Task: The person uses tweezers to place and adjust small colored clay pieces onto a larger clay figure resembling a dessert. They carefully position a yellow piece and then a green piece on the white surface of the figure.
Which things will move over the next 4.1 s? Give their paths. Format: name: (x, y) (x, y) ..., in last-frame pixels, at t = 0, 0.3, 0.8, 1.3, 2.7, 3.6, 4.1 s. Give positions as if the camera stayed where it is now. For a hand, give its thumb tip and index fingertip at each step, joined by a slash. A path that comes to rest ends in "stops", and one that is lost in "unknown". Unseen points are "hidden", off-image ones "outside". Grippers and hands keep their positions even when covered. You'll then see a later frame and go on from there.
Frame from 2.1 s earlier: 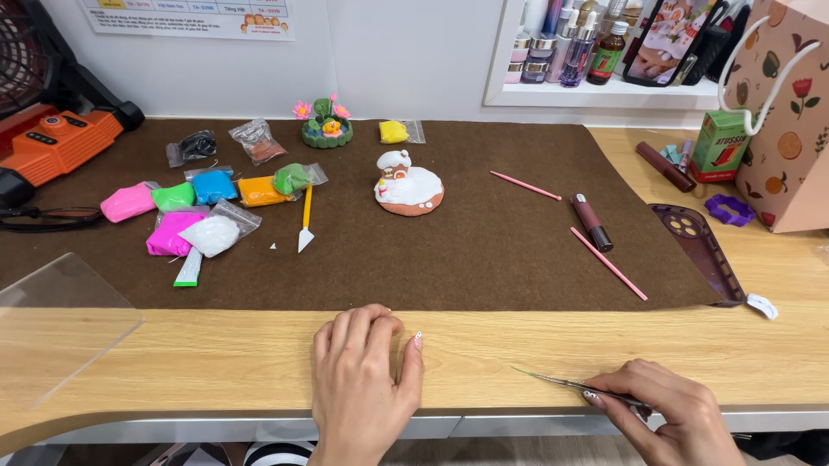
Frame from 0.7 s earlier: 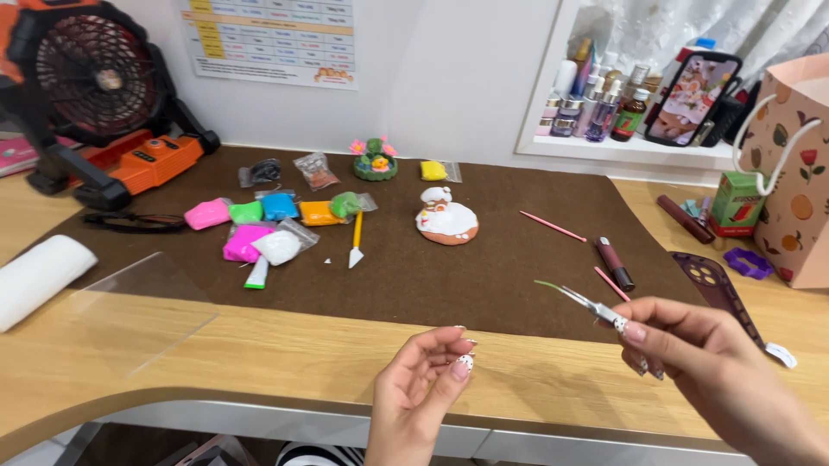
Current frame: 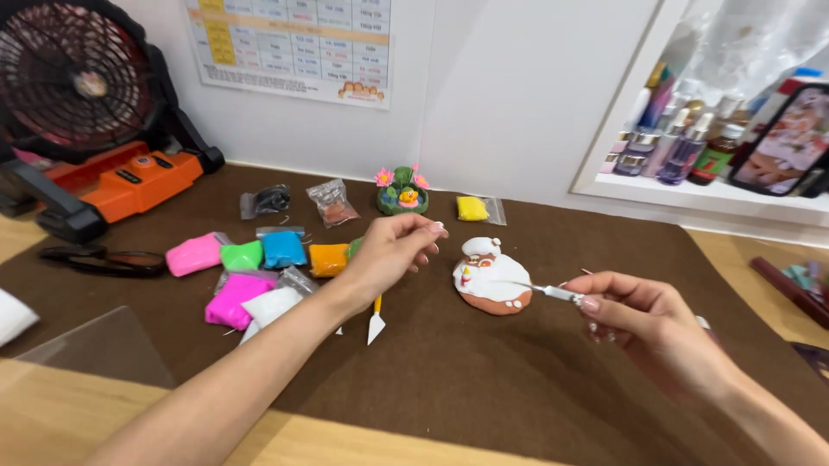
metal tweezers: (567, 296) (543, 282) (546, 295) hidden outside outside outside
clear acrylic plate: (78, 378) (78, 378) (78, 378) (78, 378) outside outside outside
thin green clay strip: (505, 281) (492, 269) (489, 282) hidden outside outside outside
left hand: (439, 230)/(444, 237) (448, 243)/(455, 261) (445, 243)/(452, 243) (281, 309)/(281, 272) outside outside outside
right hand: (586, 305)/(567, 295) (557, 292)/(547, 285) (565, 311)/(558, 296) (623, 451)/(618, 422) outside outside outside

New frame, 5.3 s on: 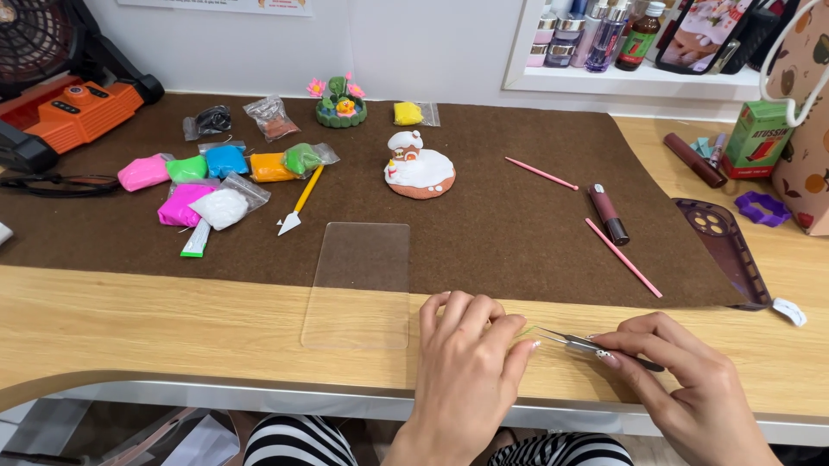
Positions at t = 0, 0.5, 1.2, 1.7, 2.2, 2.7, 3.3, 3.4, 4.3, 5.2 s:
metal tweezers: (596, 348) (591, 349) (566, 240) (552, 237) stops
clear acrylic plate: (359, 285) (359, 285) (359, 285) (368, 361) (567, 408) (541, 408) (528, 399) (528, 400) (539, 431) (536, 423)
thin green clay strip: (530, 329) (525, 332) (510, 344) stops
left hand: (534, 342)/(521, 328) (524, 341)/(519, 334) (493, 367)/(466, 307) (390, 429)/(390, 413) outside (548, 465)/outside (528, 444)/outside (525, 443)/outside outside outside
right hand: (609, 360)/(594, 344) (605, 360)/(590, 347) (581, 250)/(572, 242) (549, 426)/(531, 413) (644, 444)/(621, 463) (611, 421)/(585, 445) (597, 416)/(565, 436) (596, 416)/(564, 436) unknown

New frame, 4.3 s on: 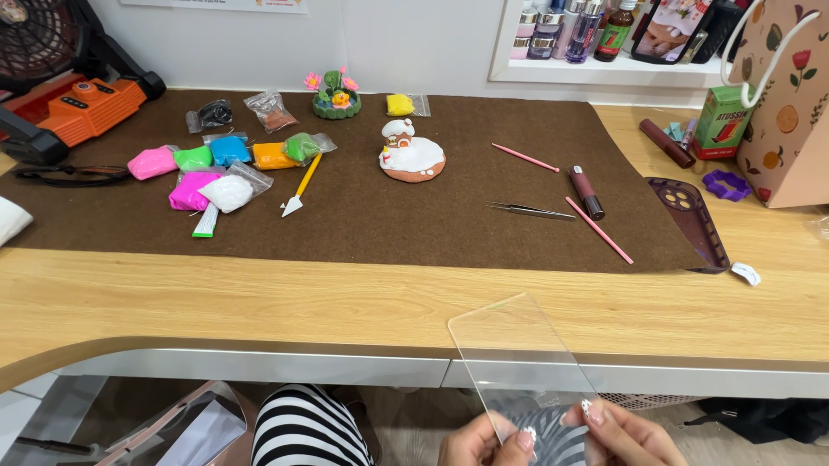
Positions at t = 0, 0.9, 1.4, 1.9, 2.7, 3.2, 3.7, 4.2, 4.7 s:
clear acrylic plate: (525, 381) (523, 377) (510, 359) (512, 367) (519, 377) (514, 372) (511, 368) (511, 367) (507, 353)
left hand: (531, 432)/(523, 453) (527, 424)/(523, 446) (513, 396)/(513, 423) (517, 406)/(515, 434) (520, 423)/(515, 447) (517, 416)/(510, 445) (511, 403)/(510, 433) (510, 401)/(508, 433) (504, 385)/(498, 419)

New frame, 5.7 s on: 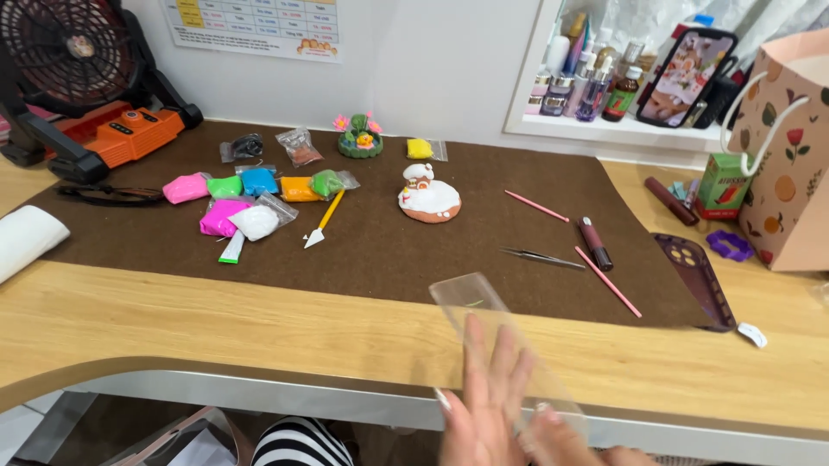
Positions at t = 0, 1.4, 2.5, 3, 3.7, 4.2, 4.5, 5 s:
metal tweezers: (545, 259) (530, 191) (446, 214) (444, 213) (446, 214) (447, 215) (454, 208) (452, 184)
clear acrylic plate: (508, 362) (402, 244) (422, 252) (425, 253) (426, 253) (427, 253) (423, 253) (183, 257)
thin green clay strip: (474, 304) (412, 209) (430, 222) (428, 222) (430, 223) (431, 223) (434, 212) (432, 196)
left hand: (464, 351)/(488, 330) (376, 209)/(400, 227) (392, 228)/(414, 245) (395, 229)/(416, 246) (396, 229)/(417, 247) (397, 229)/(418, 246) (392, 226)/(416, 245) (128, 228)/(152, 232)
right hand: (589, 433)/(593, 390) (538, 200)/(533, 190) (465, 221)/(456, 214) (461, 223)/(455, 217) (462, 224)/(458, 218) (464, 223)/(460, 219) (476, 215)/(469, 212) (469, 193)/(463, 189)

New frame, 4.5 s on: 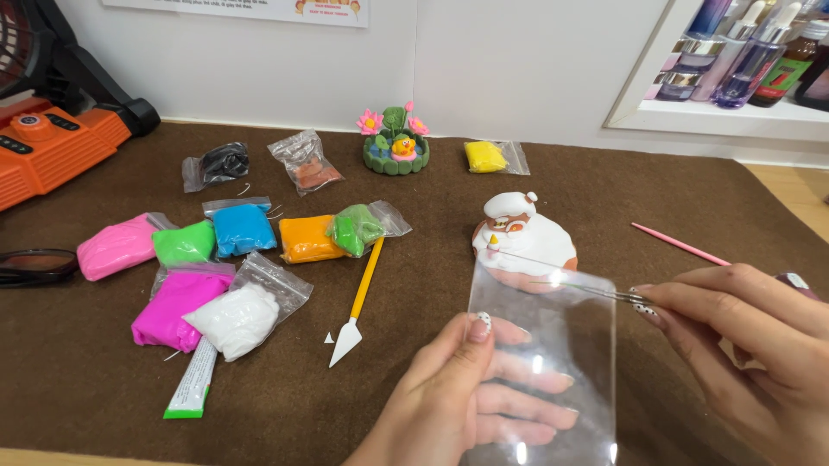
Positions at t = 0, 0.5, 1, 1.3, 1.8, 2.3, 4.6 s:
metal tweezers: (628, 298) (626, 253) (566, 251) (550, 247) (547, 242) (543, 246) (584, 240)
clear acrylic plate: (540, 365) (102, 374) (78, 369) (60, 366) stops
thin green clay strip: (544, 278) (543, 250) (500, 247) (490, 242) (488, 231) (486, 239) (522, 234)
left hand: (482, 317)/(521, 346) outside/(40, 333) unknown
right hand: (659, 304)/(642, 296) (648, 261)/(633, 253) (578, 262)/(569, 255) (563, 256)/(556, 253) (561, 251)/(555, 248) (558, 255)/(549, 250) (601, 246)/(587, 235)

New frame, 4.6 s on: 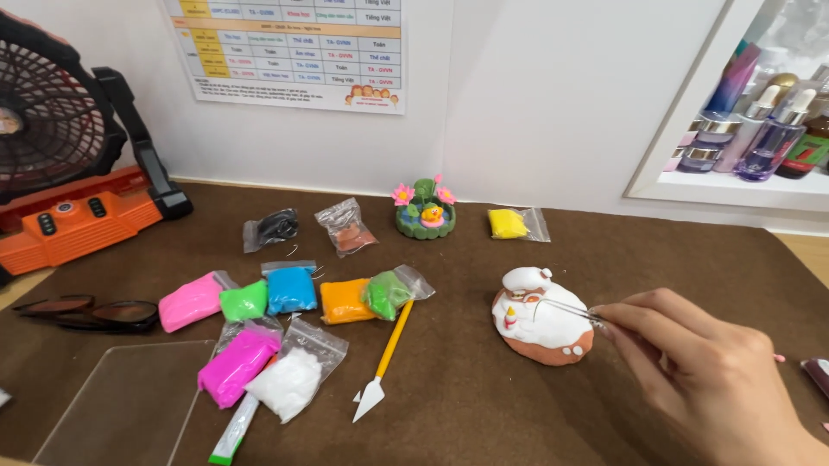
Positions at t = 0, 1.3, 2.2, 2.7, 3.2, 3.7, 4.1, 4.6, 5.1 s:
metal tweezers: (593, 318) (578, 334) (570, 328) (567, 327) (565, 324) (567, 322) (566, 324) (565, 321) (571, 317)
thin green clay strip: (536, 308) (516, 304) (513, 312) stops
right hand: (609, 326)/(597, 315) (574, 341)/(569, 332) (578, 336)/(571, 325) (579, 332)/(571, 323) (576, 329)/(569, 321) (575, 323)/(572, 320) (576, 323)/(570, 320) (571, 322)/(568, 318) (580, 320)/(572, 312)

